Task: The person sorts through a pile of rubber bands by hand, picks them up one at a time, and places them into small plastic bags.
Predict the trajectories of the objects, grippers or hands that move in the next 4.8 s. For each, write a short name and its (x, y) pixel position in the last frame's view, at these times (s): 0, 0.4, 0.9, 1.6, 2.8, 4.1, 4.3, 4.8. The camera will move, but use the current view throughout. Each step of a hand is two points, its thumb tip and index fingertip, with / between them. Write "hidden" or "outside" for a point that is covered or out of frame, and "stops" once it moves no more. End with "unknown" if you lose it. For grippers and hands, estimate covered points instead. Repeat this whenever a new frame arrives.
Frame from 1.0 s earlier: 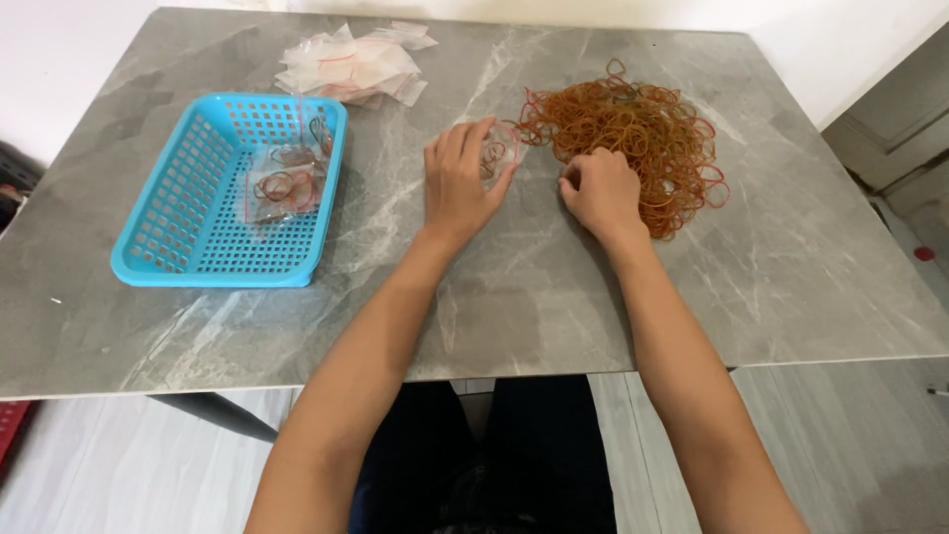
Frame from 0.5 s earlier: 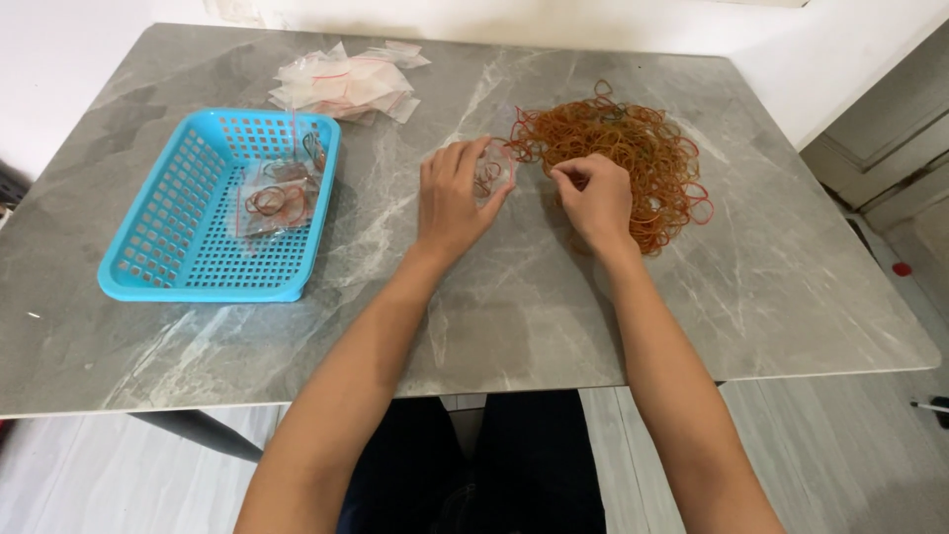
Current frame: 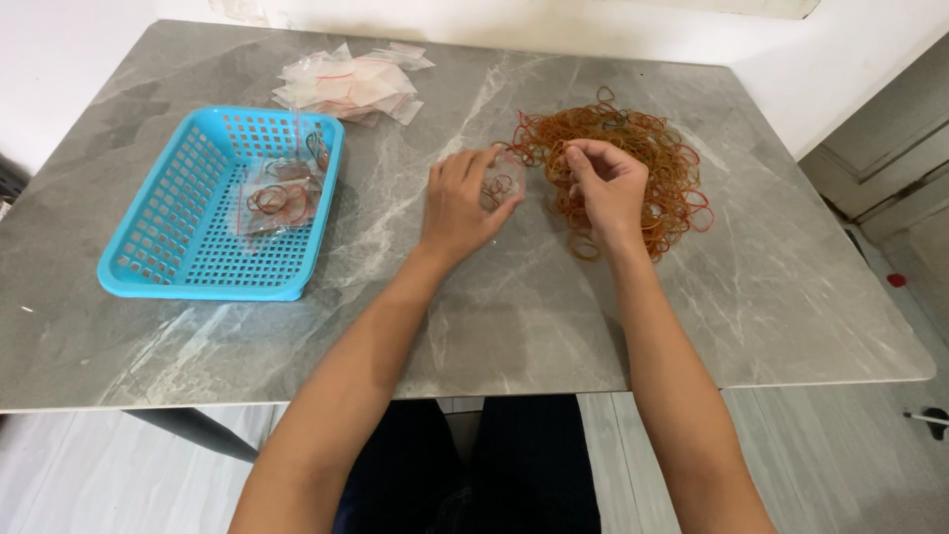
small clear zip bag with rubber bands: (501, 181) (511, 192) (508, 186) (509, 184) (510, 183) (554, 178) (551, 175) (551, 189)
orange rubber band: (562, 151) (545, 164) (526, 171) hidden hidden hidden hidden hidden
left hand: (519, 202)/(501, 149) (534, 212)/(516, 157) (528, 205)/(509, 154) (528, 202)/(511, 152) (525, 197)/(511, 149) (526, 198)/(519, 182) (522, 199)/(521, 189) (520, 197)/(523, 190)
right hand: (571, 148)/(567, 145) (549, 154)/(547, 152) (534, 167)/(534, 160) (532, 171)/(533, 168) (534, 167)/(533, 170) (581, 153)/(587, 141) (581, 153)/(589, 140) (563, 154)/(570, 147)

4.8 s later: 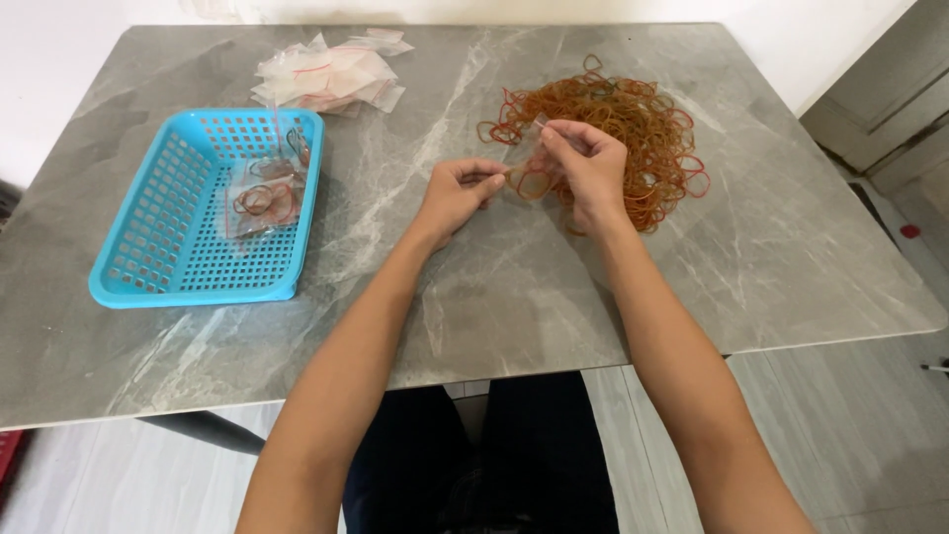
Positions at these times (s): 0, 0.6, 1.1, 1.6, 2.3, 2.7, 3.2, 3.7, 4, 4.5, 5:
small clear zip bag with rubber bands: (535, 168) (510, 186) (518, 203) (514, 214) (509, 218) (505, 212) (500, 200) (504, 196) (504, 193) (503, 184) (513, 160)
left hand: (504, 178)/(507, 171) (506, 155)/(500, 149) (506, 167)/(504, 163) (511, 179)/(506, 178) (510, 184)/(504, 182) (503, 184)/(499, 183) (491, 172)/(488, 171) (489, 168)/(485, 167) (486, 166)/(484, 167) (488, 156)/(480, 144) (506, 178)/(504, 165)
right hand: (544, 130)/(551, 122) (513, 159)/(520, 146) (505, 179)/(505, 160) (509, 185)/(503, 161) (512, 189)/(500, 163) (510, 184)/(500, 160) (516, 175)/(511, 152) (527, 172)/(522, 151) (531, 170)/(528, 149) (537, 165)/(538, 142) (524, 155)/(539, 132)

